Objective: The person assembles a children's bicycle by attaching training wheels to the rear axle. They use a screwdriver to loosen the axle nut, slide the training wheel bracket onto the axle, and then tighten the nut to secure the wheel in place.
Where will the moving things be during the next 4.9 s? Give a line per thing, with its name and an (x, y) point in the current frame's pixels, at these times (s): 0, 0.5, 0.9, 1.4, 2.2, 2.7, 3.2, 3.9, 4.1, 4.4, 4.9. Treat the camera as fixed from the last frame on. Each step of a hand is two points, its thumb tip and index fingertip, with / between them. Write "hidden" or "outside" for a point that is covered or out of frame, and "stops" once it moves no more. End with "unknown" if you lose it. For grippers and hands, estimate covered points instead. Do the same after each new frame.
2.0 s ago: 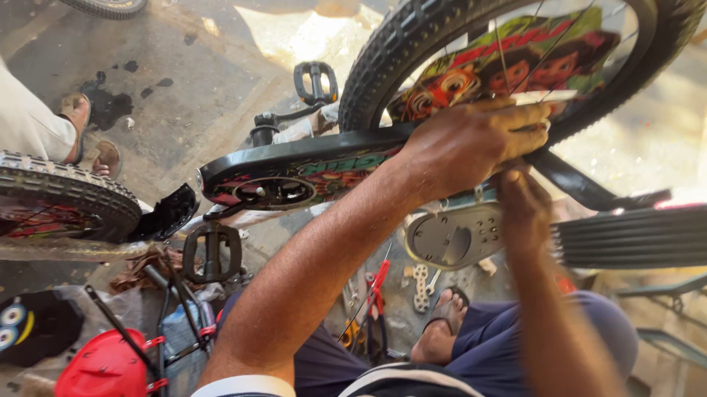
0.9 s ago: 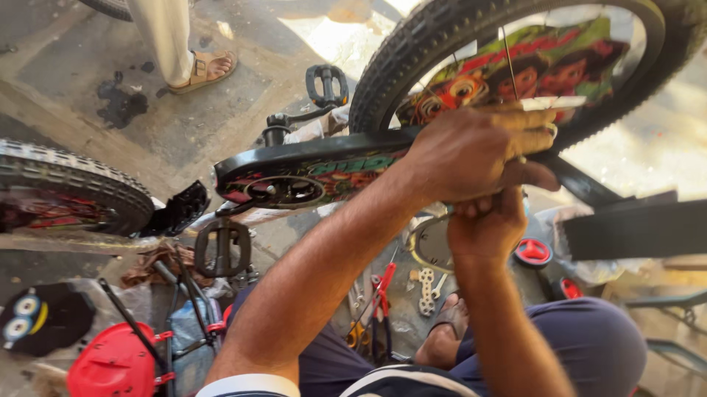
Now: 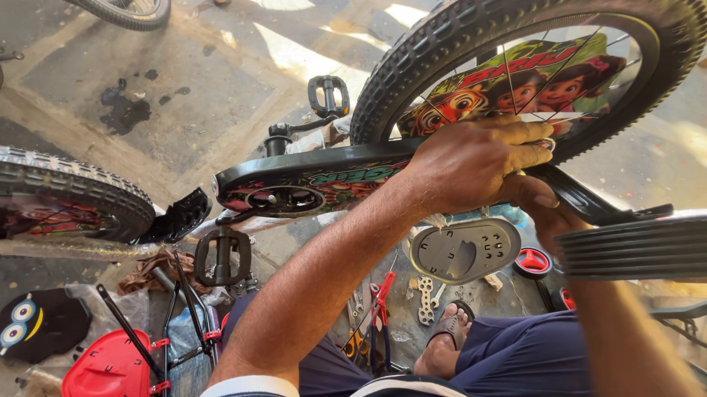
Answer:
children's bicycle with tiger graphics: (353, 180) (358, 180) (357, 180) (360, 178) (377, 168) (387, 163) (391, 168) (388, 175) (387, 172) (384, 169) (382, 164)
black bicycle pedal: (223, 257) (223, 257) (223, 257) (223, 257) (349, 246) (314, 256) (249, 275) (325, 271) (325, 271) (325, 271) (313, 259)
metal ring spanner: hidden hidden hidden hidden (519, 146) (535, 146) (538, 144) (530, 152) (530, 149) (527, 143) (531, 150)
left hand: (548, 206)/(546, 149) (545, 197)/(544, 144) (552, 206)/(550, 149) (537, 197)/(546, 133) (329, 229)/(329, 227) (332, 246)/(308, 237) (275, 251)/(256, 244) (306, 227)/(205, 196) (306, 222)/(208, 191) (304, 220)/(209, 195) (331, 253)/(304, 243)
right hand: (542, 179)/(527, 173) (523, 199)/(509, 200) (549, 198)/(558, 197) (526, 177)/(514, 176) (514, 161)/(513, 151) (531, 163)/(518, 151) (531, 161)/(522, 150) (523, 166)/(516, 160) (523, 164)/(513, 154) (522, 160)/(515, 157) (517, 165)/(515, 153)

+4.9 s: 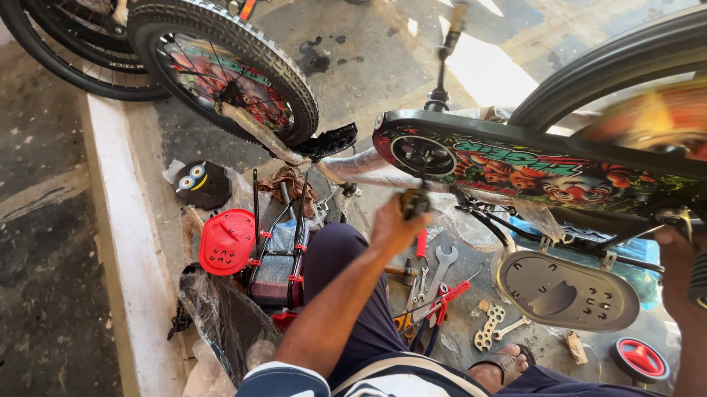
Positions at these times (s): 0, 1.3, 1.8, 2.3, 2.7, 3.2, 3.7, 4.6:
children's bicycle with tiger graphics: (508, 165) (495, 163) (505, 169) (506, 161) (492, 159) (502, 168) (511, 162) (516, 168)
black bicycle pedal: (415, 203) (452, 203) (446, 184) (417, 175) (391, 150) stops
metal ring spanner: (676, 223) (645, 216) (651, 222) (658, 216) (644, 219) (633, 232) (647, 219) (650, 224)
left hand: (428, 213)/(408, 196) (448, 205)/(435, 187) (413, 188)/(408, 182) (409, 173)/(412, 169) (390, 197)/(412, 189) (508, 165)/(475, 113) (510, 166)/(479, 113) (510, 170)/(480, 118)
right hand: (650, 230)/(653, 220) (630, 222)/(663, 210) (634, 226)/(655, 209) (642, 222)/(653, 206) (630, 221)/(643, 209) (620, 223)/(637, 220) (645, 234)/(664, 219) (654, 248)/(662, 235)

